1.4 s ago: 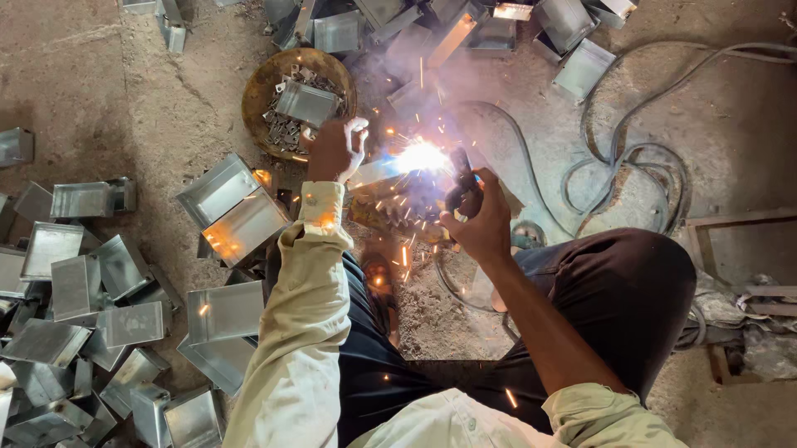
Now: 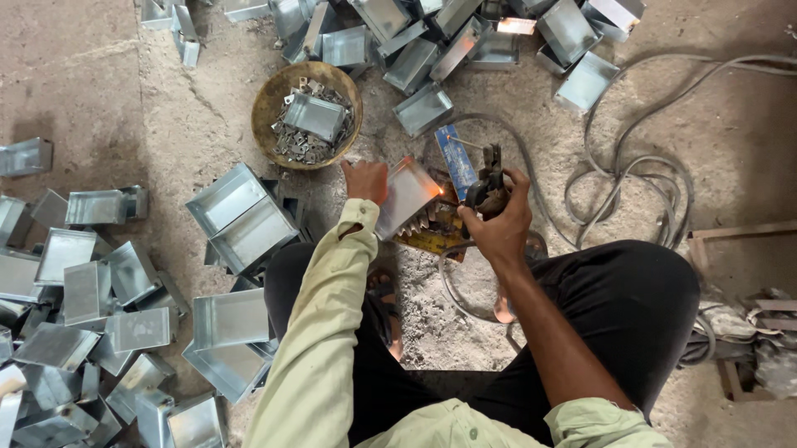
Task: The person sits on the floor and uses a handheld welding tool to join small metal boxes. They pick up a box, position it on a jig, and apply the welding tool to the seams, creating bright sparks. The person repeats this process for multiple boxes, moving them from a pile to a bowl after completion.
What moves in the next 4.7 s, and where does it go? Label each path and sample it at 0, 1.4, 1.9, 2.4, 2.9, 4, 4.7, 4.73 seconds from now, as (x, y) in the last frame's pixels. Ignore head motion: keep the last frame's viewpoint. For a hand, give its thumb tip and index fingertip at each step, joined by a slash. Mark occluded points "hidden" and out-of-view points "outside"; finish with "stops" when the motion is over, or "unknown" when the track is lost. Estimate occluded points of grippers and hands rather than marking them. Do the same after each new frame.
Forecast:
black welding electrode holder: (491, 187) (475, 185) (469, 190) (472, 185) (471, 184) (470, 185) (480, 181) (480, 180)
small open galvanized metal box: (406, 197) (394, 161) (385, 162) (390, 160) stops
left hand: (379, 179)/(382, 177) (399, 184)/(393, 163) (399, 187)/(392, 162) (399, 186)/(391, 161) (407, 191)/(392, 158) (403, 166)/(394, 168) (395, 162)/(382, 174) (392, 161)/(380, 171)
right hand: (464, 206)/(505, 168) (453, 209)/(486, 170) (448, 206)/(472, 169) (451, 206)/(480, 168) (452, 206)/(484, 166) (452, 205)/(485, 166) (456, 202)/(493, 166) (457, 202)/(494, 165)

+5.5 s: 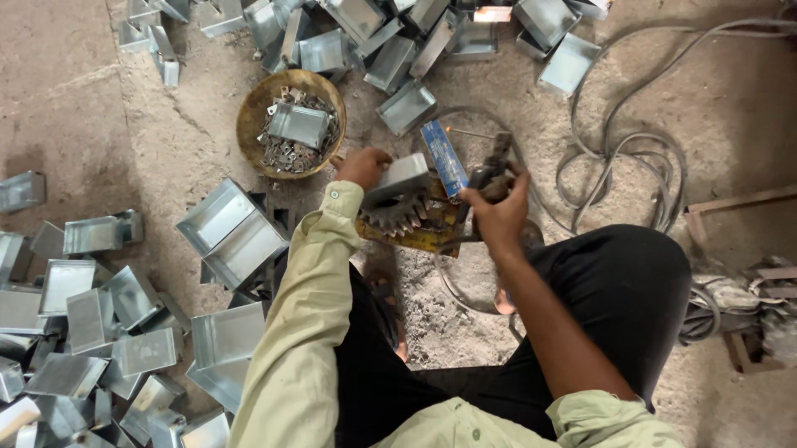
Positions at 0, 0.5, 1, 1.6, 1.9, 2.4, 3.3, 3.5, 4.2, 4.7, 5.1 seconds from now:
black welding electrode holder: (494, 172) (456, 187) (451, 186) (462, 179) (468, 176) (472, 174) (522, 186) (501, 196) (474, 180) (467, 186) (463, 185)
small open galvanized metal box: (396, 178) (384, 176) (384, 176) (389, 172) (391, 170) (158, 182) hidden hidden hidden hidden hidden
small open galvanized metal box: (229, 335) (229, 335) (229, 335) (229, 335) (229, 335) (229, 335) (221, 347) (198, 294) (403, 174) (400, 168) (392, 168)
left hand: (384, 162)/(392, 159) (378, 153)/(379, 144) (340, 134)/(338, 125) (332, 135)/(314, 114) (390, 163)/(376, 132) (188, 225)/(142, 208) (209, 361)/(191, 366) (202, 315)/(181, 311) (393, 177)/(401, 151) (384, 174)/(377, 154) (368, 141)/(365, 128)
right hand: (461, 189)/(505, 161) (435, 208)/(465, 166) (435, 208)/(458, 167) (449, 204)/(468, 167) (443, 197)/(478, 162) (446, 196)/(481, 159) (539, 155)/(529, 166) (491, 181)/(499, 180) (449, 205)/(486, 166) (451, 213)/(478, 162) (448, 214)/(475, 167)

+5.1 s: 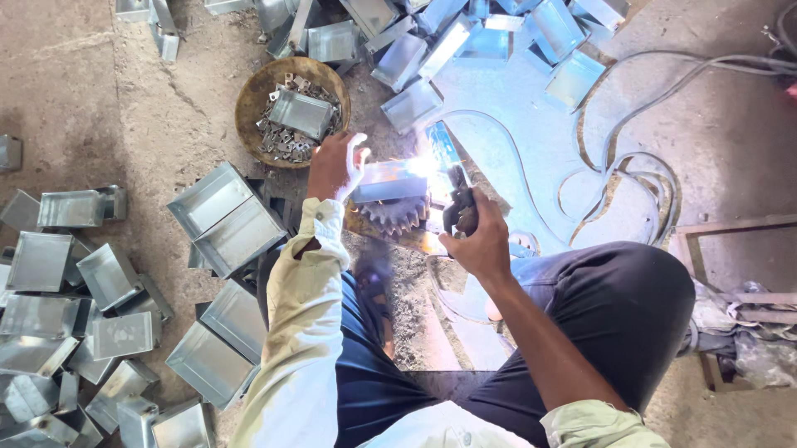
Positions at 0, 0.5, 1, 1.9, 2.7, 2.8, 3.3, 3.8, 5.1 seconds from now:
black welding electrode holder: (461, 205) (461, 205) (461, 204) (475, 195) (471, 199) (468, 199) (458, 201) (455, 199) (473, 189)
small open galvanized metal box: (389, 182) (382, 182) (382, 182) (377, 184) (392, 188) (392, 183) (389, 186) (389, 186) (393, 163)
left hand: (365, 152)/(362, 138) (344, 135)/(338, 121) (345, 133)/(337, 118) (373, 180)/(378, 182) (381, 170)/(387, 165) (376, 172)/(381, 168) (365, 134)/(366, 127) (339, 127)/(342, 121) (390, 186)/(386, 171)
right hand: (444, 235)/(474, 188) (446, 232)/(476, 186) (445, 228)/(468, 184) (452, 220)/(489, 176) (445, 222)/(488, 179) (443, 221)/(485, 177) (438, 225)/(471, 178) (436, 222)/(468, 178) (446, 214)/(487, 173)

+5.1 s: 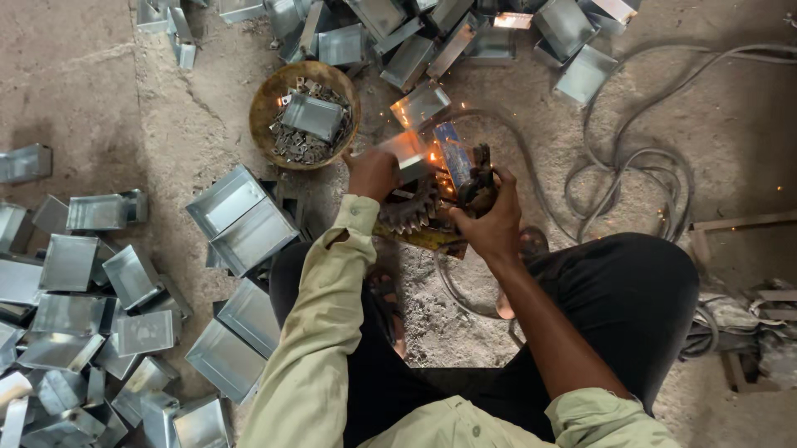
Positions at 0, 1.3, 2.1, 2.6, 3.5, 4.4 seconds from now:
black welding electrode holder: (479, 183) (471, 191) (468, 184) (468, 189) (480, 178) (463, 197)
small open galvanized metal box: (401, 158) (395, 164) (392, 163) (391, 164) (392, 166) (402, 184)
left hand: (399, 182)/(395, 167) (396, 181)/(394, 161) (404, 186)/(393, 161) (402, 188)/(396, 162) (389, 160)/(375, 156) (394, 167)/(388, 159)
right hand: (453, 208)/(493, 167) (450, 214)/(482, 165) (445, 207)/(482, 166) (448, 206)/(474, 167) (453, 201)/(490, 161) (445, 213)/(477, 169)

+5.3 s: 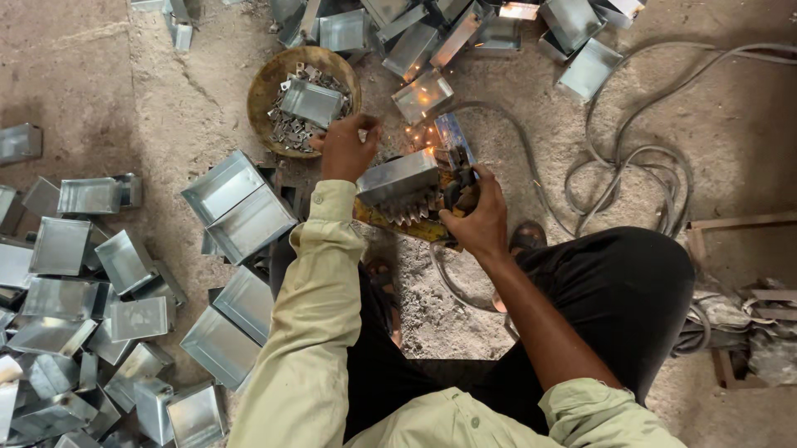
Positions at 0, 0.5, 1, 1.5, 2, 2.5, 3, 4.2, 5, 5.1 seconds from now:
black welding electrode holder: (461, 185) (465, 185) (465, 187) (483, 181) (475, 177) (480, 175) (475, 181) (451, 188) stops
small open galvanized metal box: (397, 178) (397, 178) (397, 178) (377, 157) outside (17, 352) stops
small open galvanized metal box: (220, 348) (220, 348) (220, 348) (220, 348) (220, 348) (217, 348) (291, 150) (397, 164) stops
left hand: (377, 128)/(376, 125) (377, 127)/(372, 124) (373, 124)/(365, 116) (367, 171)/(360, 157) (112, 369)/(54, 402) (203, 354)/(193, 351) (256, 160)/(259, 138) (388, 169)/(387, 150) (384, 172)/(376, 147) (383, 171)/(375, 146)
right hand: (444, 209)/(474, 165) (444, 207)/(471, 167) (448, 208)/(474, 169) (455, 204)/(498, 165) (450, 199)/(488, 163) (455, 196)/(495, 157) (449, 202)/(493, 165) (434, 213)/(462, 167) stops

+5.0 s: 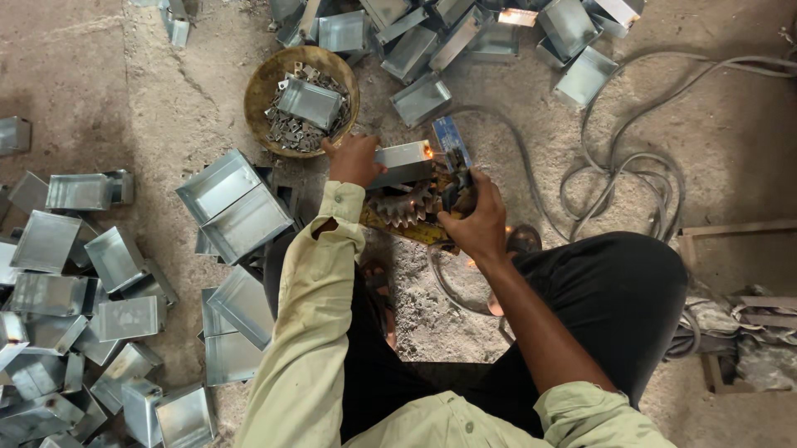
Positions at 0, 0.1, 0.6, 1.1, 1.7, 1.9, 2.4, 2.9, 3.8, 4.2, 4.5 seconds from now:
black welding electrode holder: (460, 189) (458, 189) (461, 189) (473, 181) (477, 182) (477, 181) (466, 194) (460, 198) (463, 198) (473, 189) (475, 189)
small open galvanized metal box: (401, 163) (401, 163) (400, 164) (399, 165) (405, 180) (403, 178) (402, 183) (398, 180) (398, 180) (398, 180) (404, 179)
left hand: (385, 171)/(378, 146) (385, 170)/(377, 145) (385, 172)/(374, 130) (380, 168)/(368, 119) (391, 193)/(393, 188) (378, 202)/(381, 198) (392, 162)/(401, 158) (389, 145)/(390, 137) (376, 139)/(375, 127) (350, 116)/(349, 99) (405, 188)/(398, 163)
right hand: (442, 211)/(470, 168) (443, 211)/(470, 169) (441, 212)/(467, 170) (447, 204)/(484, 164) (451, 203)/(490, 163) (452, 204)/(491, 162) (445, 214)/(480, 171) (446, 219)/(474, 173) (442, 216)/(469, 176) (451, 211)/(478, 174) (453, 210)/(487, 170)

